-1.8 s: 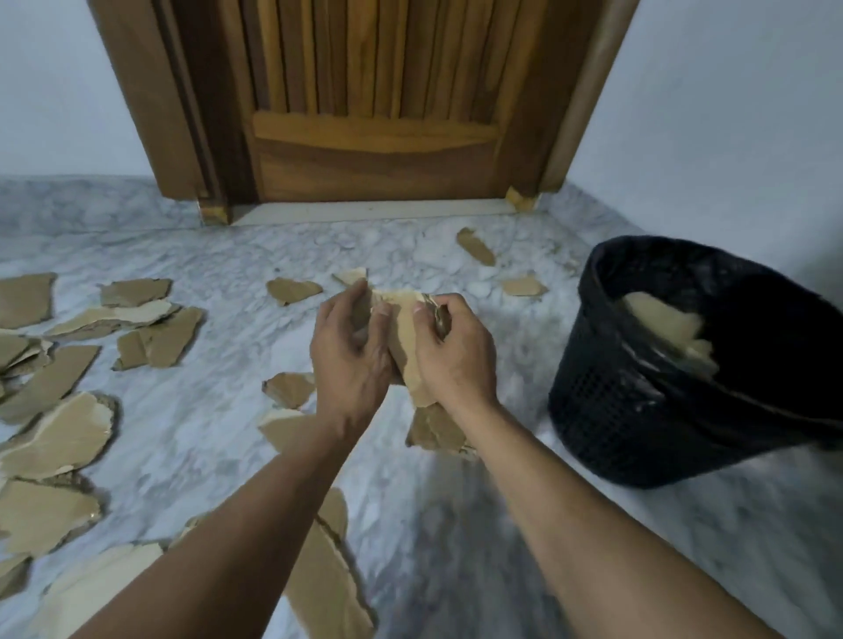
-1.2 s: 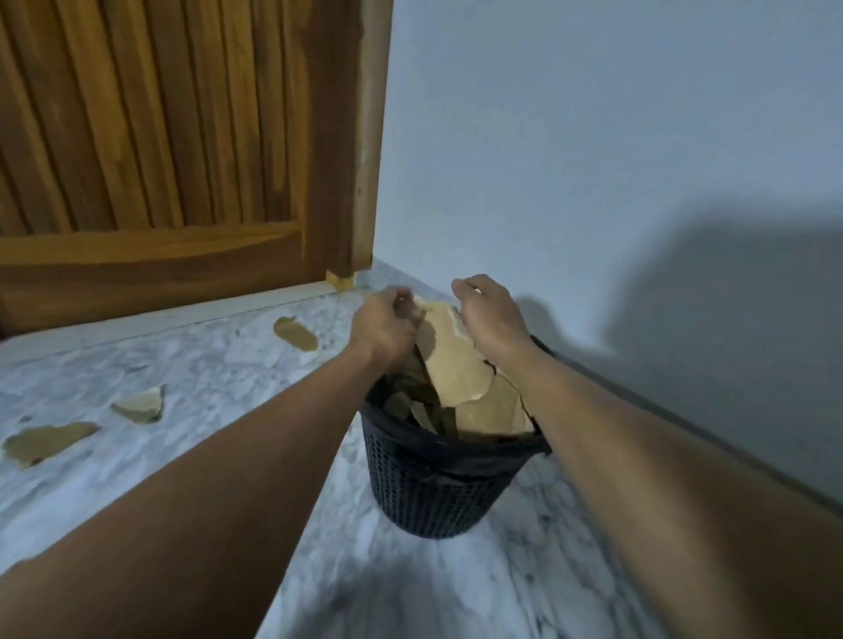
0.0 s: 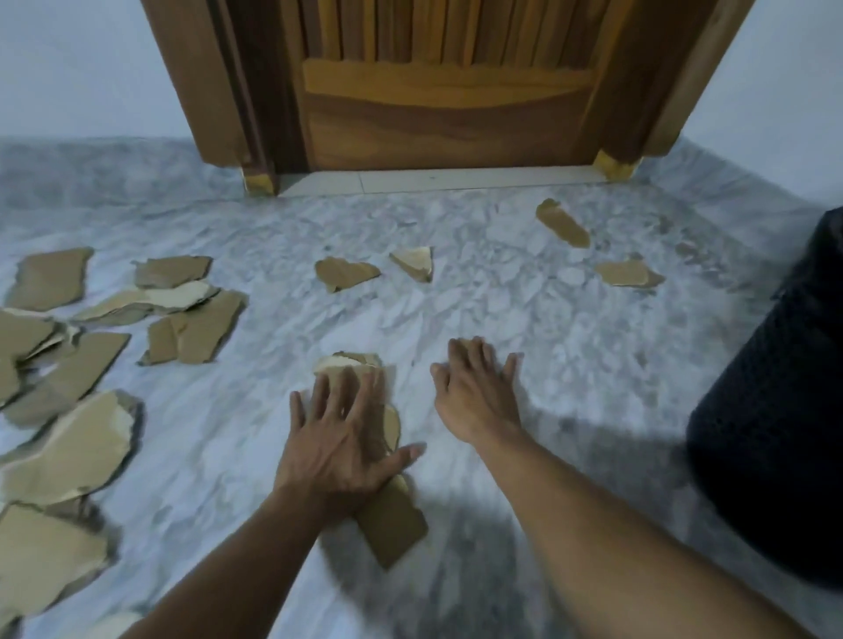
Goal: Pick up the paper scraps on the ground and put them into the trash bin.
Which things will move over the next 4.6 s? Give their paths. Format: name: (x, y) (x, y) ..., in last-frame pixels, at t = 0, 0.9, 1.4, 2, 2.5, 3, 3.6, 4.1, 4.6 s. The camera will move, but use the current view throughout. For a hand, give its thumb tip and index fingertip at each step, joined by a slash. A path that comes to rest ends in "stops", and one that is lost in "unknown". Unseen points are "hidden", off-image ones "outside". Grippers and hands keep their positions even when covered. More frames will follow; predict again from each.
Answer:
bunch of cardboard scraps: (371, 441) (426, 290) (430, 285) (453, 308) (440, 421) (417, 413) (403, 421) (422, 458) (459, 486)
left hand: (421, 442)/(371, 363) (447, 271)/(439, 256) (451, 262)/(441, 251) (450, 298)/(445, 286) (428, 405)/(395, 361) (417, 398)/(388, 355) (394, 429)/(343, 387) (414, 494)/(342, 430) (458, 539)/(406, 459)
right hand: (442, 363)/(453, 342) (460, 265)/(449, 268) (569, 231)/(604, 227) (486, 287)/(479, 281) (460, 501)/(463, 423) (428, 480)/(446, 382) (419, 478)/(433, 371) (448, 431)/(441, 390) (459, 442)/(473, 410)

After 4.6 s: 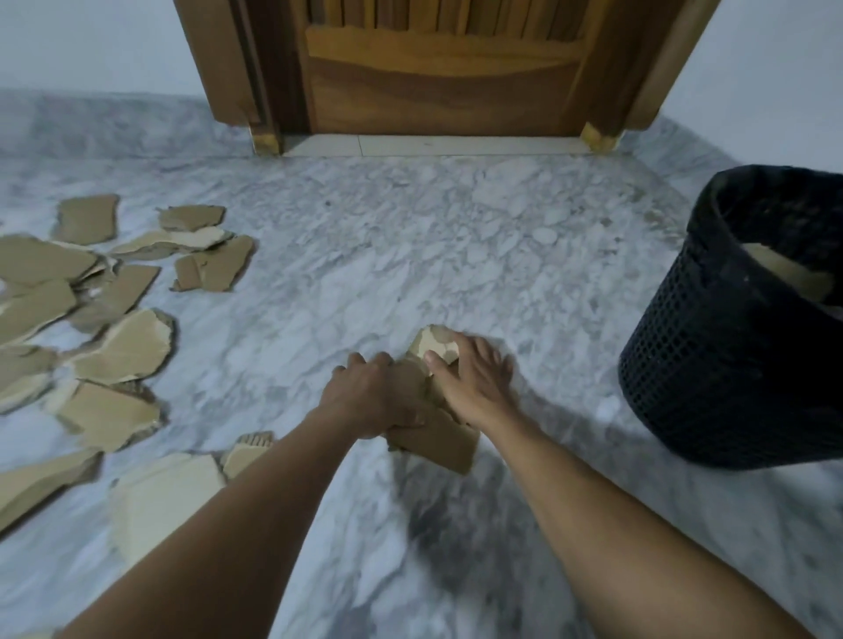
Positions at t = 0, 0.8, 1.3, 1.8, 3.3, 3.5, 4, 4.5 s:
bunch of cardboard scraps: (432, 395) (431, 423) (437, 426) (511, 328) (813, 289) hidden hidden hidden
bunch of cardboard scraps: hidden hidden hidden hidden (107, 434) (107, 434) (107, 434) (44, 438)
left hand: (425, 420)/(389, 368) (415, 438)/(386, 400) (419, 437)/(380, 404) (501, 342)/(469, 309) (360, 400)/(340, 362) (254, 490)/(208, 440) (163, 503)/(52, 429) outside
right hand: (430, 354)/(445, 334) (431, 370)/(453, 359) (460, 417)/(488, 421) (546, 308)/(587, 300) (541, 334)/(552, 299) (526, 389)/(541, 378) (181, 408)/(232, 354) (17, 354)/(95, 293)

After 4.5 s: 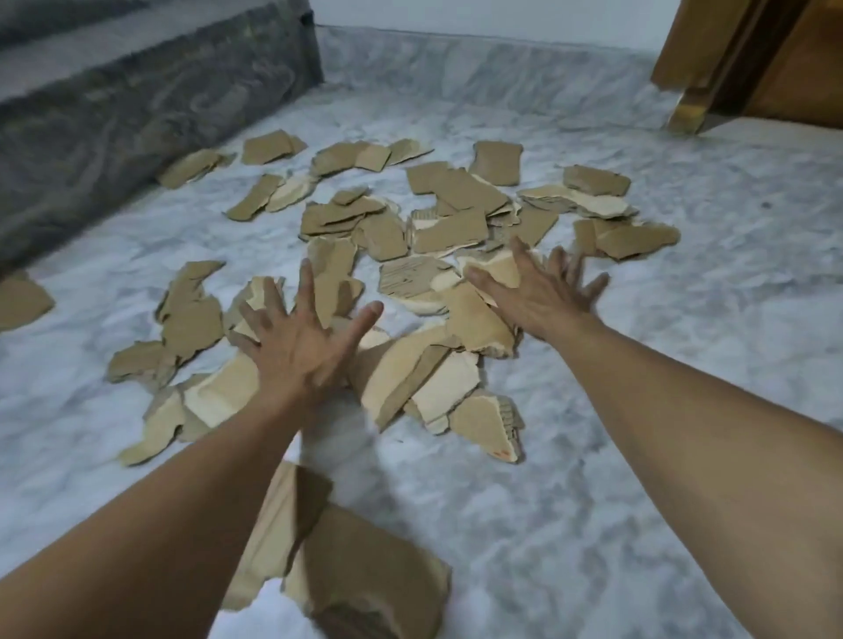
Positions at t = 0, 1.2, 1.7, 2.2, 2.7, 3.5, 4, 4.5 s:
bunch of cardboard scraps: (415, 345) (386, 416) (398, 423) (438, 461) (458, 440) (595, 391) hidden hidden
left hand: (375, 306)/(311, 265) (388, 431)/(308, 346) (385, 473)/(330, 381) (399, 491)/(341, 394) (443, 463)/(389, 402) (640, 358)/(567, 282) unknown
right hand: (466, 270)/(516, 234) (384, 331)/(398, 261) (409, 353)/(406, 294) (481, 383)/(513, 328) (449, 416)/(496, 360) (680, 361)/(724, 289) unknown

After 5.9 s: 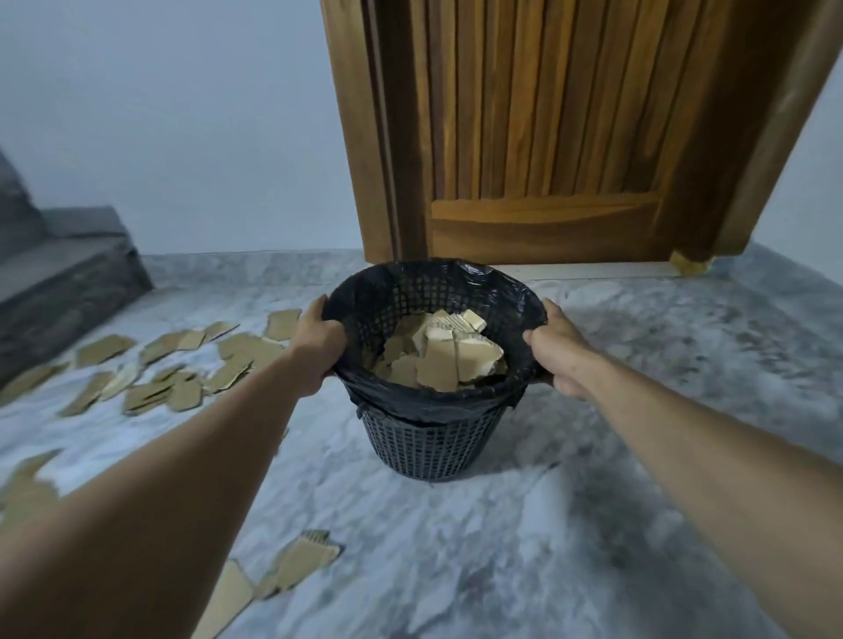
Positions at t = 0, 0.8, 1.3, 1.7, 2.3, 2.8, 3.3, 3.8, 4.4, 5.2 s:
black mesh trash bin: (435, 375) (412, 372) stops
bunch of cardboard scraps: (26, 494) (26, 494) (26, 494) (25, 558) outside outside outside outside outside outside
left hand: (331, 343)/(342, 299) (263, 351)/(270, 345) (152, 614)/(107, 565) (35, 589)/outside outside outside outside outside outside outside
right hand: (529, 338)/(537, 295) (391, 331)/(435, 290) (232, 554)/(276, 502) (65, 543)/(107, 492) outside outside outside outside outside outside

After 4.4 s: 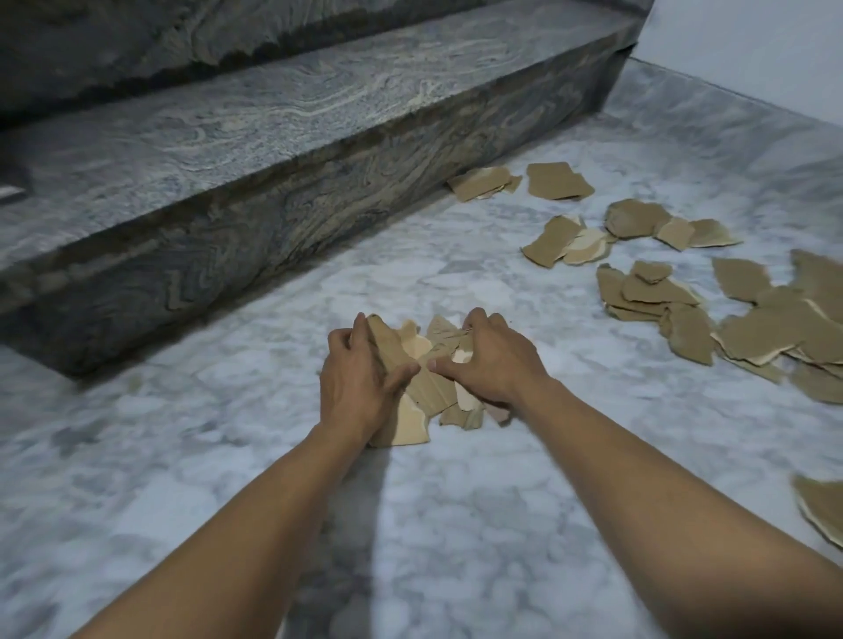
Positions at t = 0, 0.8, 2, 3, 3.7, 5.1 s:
bunch of cardboard scraps: (424, 378) (471, 391) outside outside stops
bunch of cardboard scraps: (784, 323) (784, 323) (784, 323) (822, 352) (802, 359) (762, 395)
left hand: (417, 362)/(364, 315) (460, 398)/(450, 348) unknown
right hand: (429, 362)/(466, 328) (491, 376)/(510, 378) unknown

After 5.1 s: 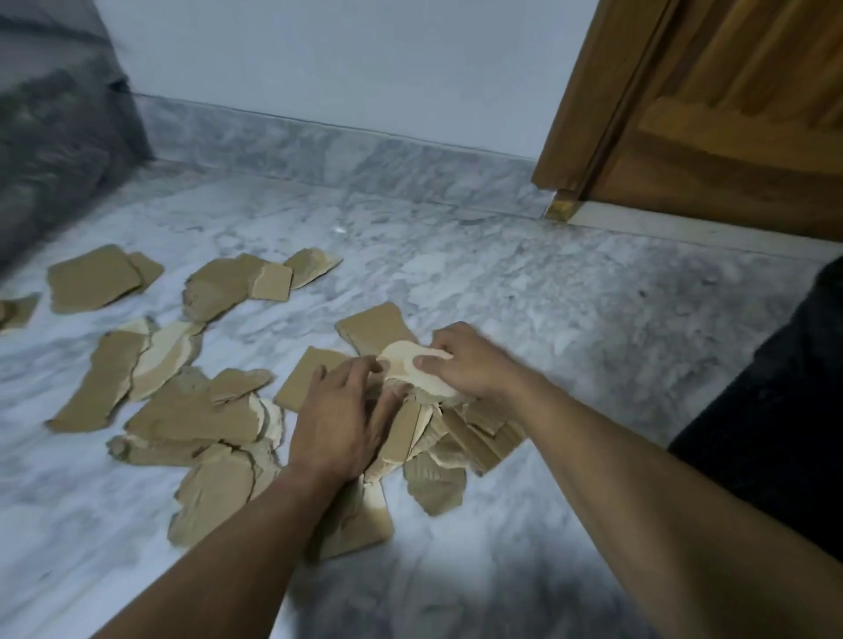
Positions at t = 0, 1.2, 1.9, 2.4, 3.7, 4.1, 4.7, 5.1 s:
bunch of cardboard scraps: (421, 402) (497, 366) outside outside hidden hidden hidden hidden
bunch of cardboard scraps: (217, 441) (217, 441) (217, 441) (217, 441) (318, 441) (315, 471) (316, 469) (311, 506)
left hand: (397, 381)/(381, 374) (491, 319)/(464, 288) outside outside (324, 475)/(259, 396) (311, 505)/(264, 442) (335, 484)/(246, 425) (323, 510)/(252, 441)
right hand: (415, 360)/(428, 364) (532, 307)/(554, 265) outside outside (292, 364)/(320, 319) (358, 405)/(337, 388) (315, 402)/(367, 349) (279, 432)/(336, 396)

